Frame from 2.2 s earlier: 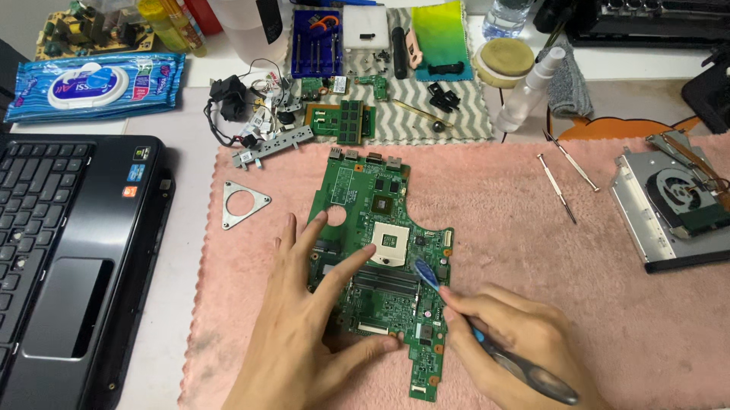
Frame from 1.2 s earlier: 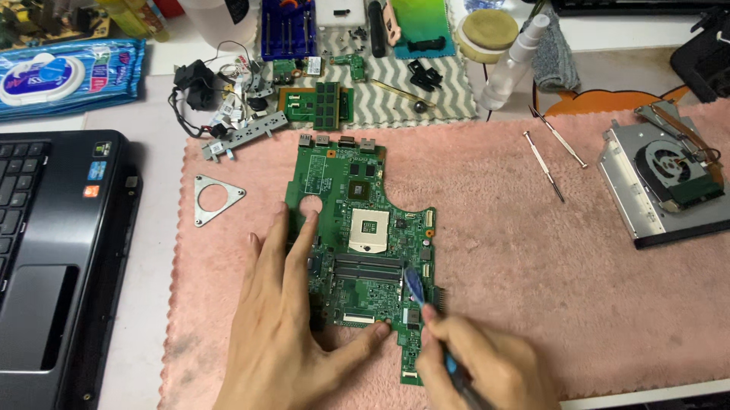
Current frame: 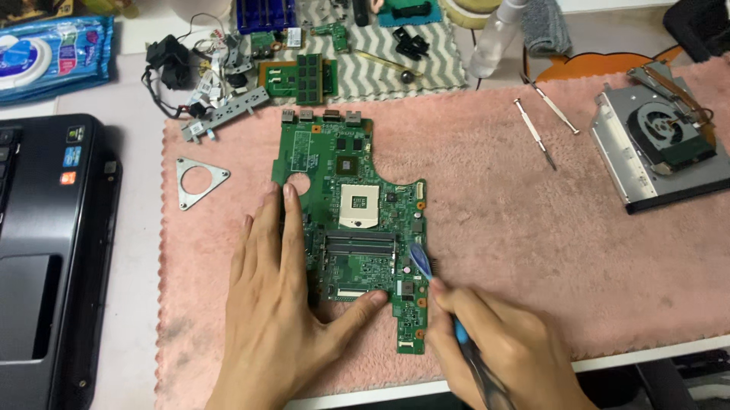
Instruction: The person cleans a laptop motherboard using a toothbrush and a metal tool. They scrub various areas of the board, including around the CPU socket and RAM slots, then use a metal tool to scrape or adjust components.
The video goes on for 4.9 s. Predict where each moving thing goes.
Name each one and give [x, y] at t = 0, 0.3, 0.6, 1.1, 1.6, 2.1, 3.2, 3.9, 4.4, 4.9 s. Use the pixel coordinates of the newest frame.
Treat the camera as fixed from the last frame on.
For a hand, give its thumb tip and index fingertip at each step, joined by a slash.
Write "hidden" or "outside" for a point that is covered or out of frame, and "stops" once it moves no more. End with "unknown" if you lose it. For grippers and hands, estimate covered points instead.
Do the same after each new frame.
blue and gray toothbrush: [464, 339] [467, 293] [475, 328] [509, 283] [540, 241] [533, 253] [464, 341] [437, 372] outside outside
left hand: [385, 295]/[289, 187] [383, 295]/[288, 188] [384, 294]/[291, 187] [385, 298]/[296, 188] [387, 299]/[300, 190] [388, 295]/[300, 185] [387, 301]/[308, 197] [383, 302]/[306, 202] stops
right hand: [436, 309]/[440, 320] [434, 259]/[440, 273] [445, 294]/[446, 305] [451, 281]/[443, 270] [487, 256]/[472, 254] [474, 259]/[466, 257] [435, 308]/[419, 277] [416, 330]/[407, 295] [421, 359]/[408, 335] [422, 368]/[410, 342]

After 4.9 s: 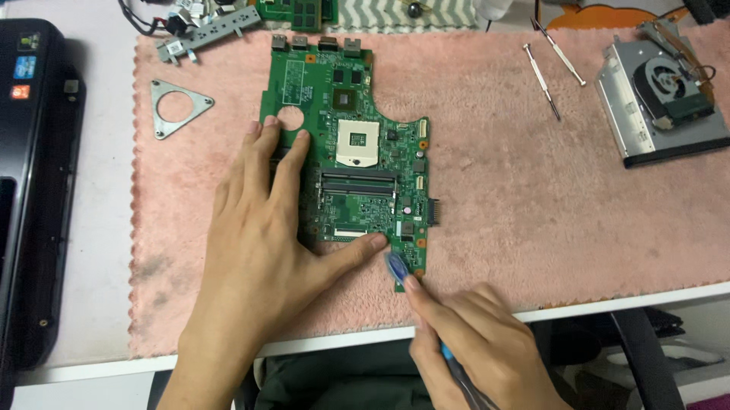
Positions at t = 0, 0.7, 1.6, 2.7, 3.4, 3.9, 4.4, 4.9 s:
blue and gray toothbrush: [448, 355] [470, 349] [490, 344] [513, 320] [522, 309] [529, 292] [533, 281] [531, 296]
right hand: [419, 308]/[410, 279] [437, 304]/[428, 284] [450, 307]/[439, 286] [469, 278]/[446, 262] [457, 285]/[437, 266] [468, 279]/[433, 272] [473, 272]/[433, 260] [470, 286]/[435, 282]

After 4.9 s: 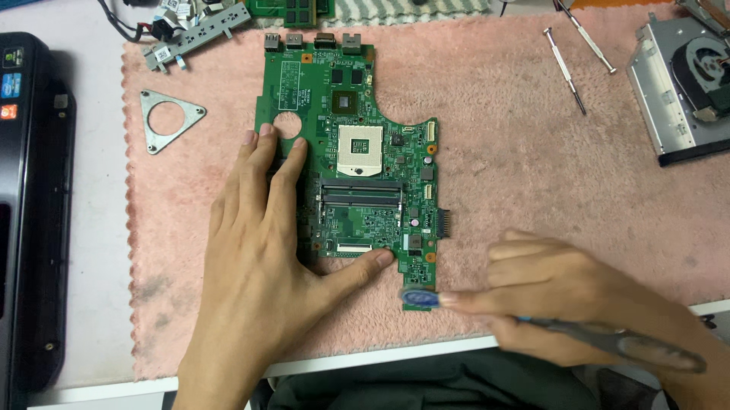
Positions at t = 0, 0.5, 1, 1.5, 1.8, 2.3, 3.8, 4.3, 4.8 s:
blue and gray toothbrush: [545, 323] [529, 321] [555, 310] [532, 307] [535, 299] [550, 298] [535, 270] [458, 318] [443, 306]
right hand: [479, 308]/[440, 305] [463, 301]/[426, 287] [485, 296]/[450, 279] [460, 291]/[432, 269] [465, 276]/[433, 261] [481, 277]/[445, 272] [470, 260]/[438, 241] [437, 277]/[425, 250] [423, 267]/[415, 238]

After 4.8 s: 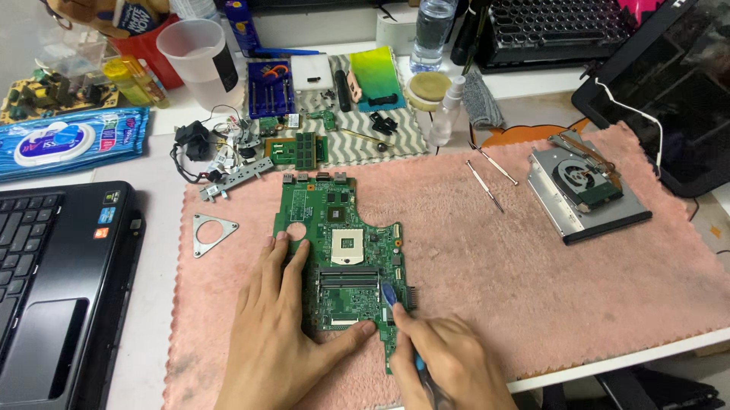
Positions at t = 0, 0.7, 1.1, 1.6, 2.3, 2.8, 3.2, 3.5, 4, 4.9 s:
blue and gray toothbrush: [421, 364] [424, 357] [404, 339] [416, 387] [431, 384] outside [515, 326] [485, 293] [497, 286] [533, 246]
green laptop motherboard: [335, 270] [337, 269] [336, 268] [334, 269] [333, 268] [333, 272] [332, 274] [334, 273] [335, 279] [342, 301]
left hand: [370, 330]/[304, 241] [369, 331]/[305, 242] [370, 328]/[305, 242] [370, 327]/[305, 241] [369, 326]/[302, 240] [371, 328]/[301, 243] [301, 272]/[272, 226] [289, 260]/[263, 227] [264, 236]/[289, 239] [286, 349]/[283, 328]
right hand: [404, 334]/[394, 309] [405, 344]/[394, 307] [391, 330]/[389, 284] [403, 366]/[396, 325] [420, 357]/[411, 327] [432, 400]/[417, 364] [467, 309]/[465, 307] [439, 282]/[426, 294] [454, 274]/[437, 279] [515, 238]/[503, 238]

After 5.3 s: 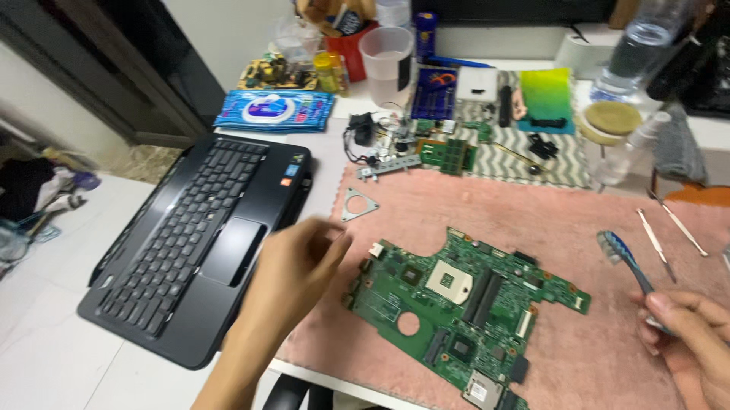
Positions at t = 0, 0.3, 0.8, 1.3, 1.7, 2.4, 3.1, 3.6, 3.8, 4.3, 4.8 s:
blue and gray toothbrush: [656, 302] [625, 305] [659, 345] [661, 375] [615, 330] [623, 331] [613, 341] [616, 335] [608, 339] [602, 344] [598, 340]
left hand: [348, 238]/[348, 239] [377, 208]/[379, 210] [391, 156]/[387, 156] [482, 319]/[502, 237] [487, 326]/[502, 263] [487, 321]/[499, 265] stops
right hand: [658, 302]/[645, 307] [626, 311]/[613, 306] [626, 326]/[616, 321] [598, 344]/[591, 319] [561, 314]/[553, 302] [579, 326]/[561, 307] [560, 323]/[540, 299] [558, 321]/[538, 303] [546, 323]/[538, 313] [544, 326]/[528, 303] [543, 323]/[524, 293]

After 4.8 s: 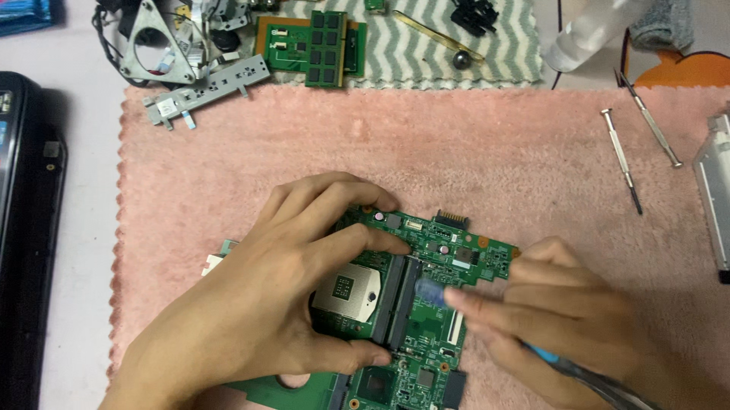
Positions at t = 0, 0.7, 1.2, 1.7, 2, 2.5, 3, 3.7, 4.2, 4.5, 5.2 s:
blue and gray toothbrush: [553, 360] [578, 354] [587, 360] [578, 298] [575, 309] [591, 305] [570, 337] [587, 312] [574, 289] [566, 284] [577, 295]
green laptop motherboard: [354, 322] [355, 321] [349, 322] [352, 306] [353, 307] [356, 307] [354, 308] [349, 310] [343, 309] [348, 312] [345, 315]
left hand: [391, 367]/[401, 260] [398, 369]/[404, 260] [395, 366]/[403, 260] [384, 345]/[393, 237] [384, 348]/[391, 240] [382, 349]/[389, 243] [381, 350]/[390, 243] [390, 349]/[395, 241] [396, 346]/[402, 235] [391, 345]/[396, 237] [392, 347]/[396, 238]
right hand: [474, 324]/[447, 294] [473, 323]/[467, 347] [492, 331]/[450, 320] [486, 279]/[481, 256] [495, 273]/[477, 260] [504, 282]/[498, 284] [480, 327]/[473, 318] [494, 303]/[485, 297] [489, 277]/[473, 253] [484, 277]/[472, 262] [509, 288]/[484, 265]

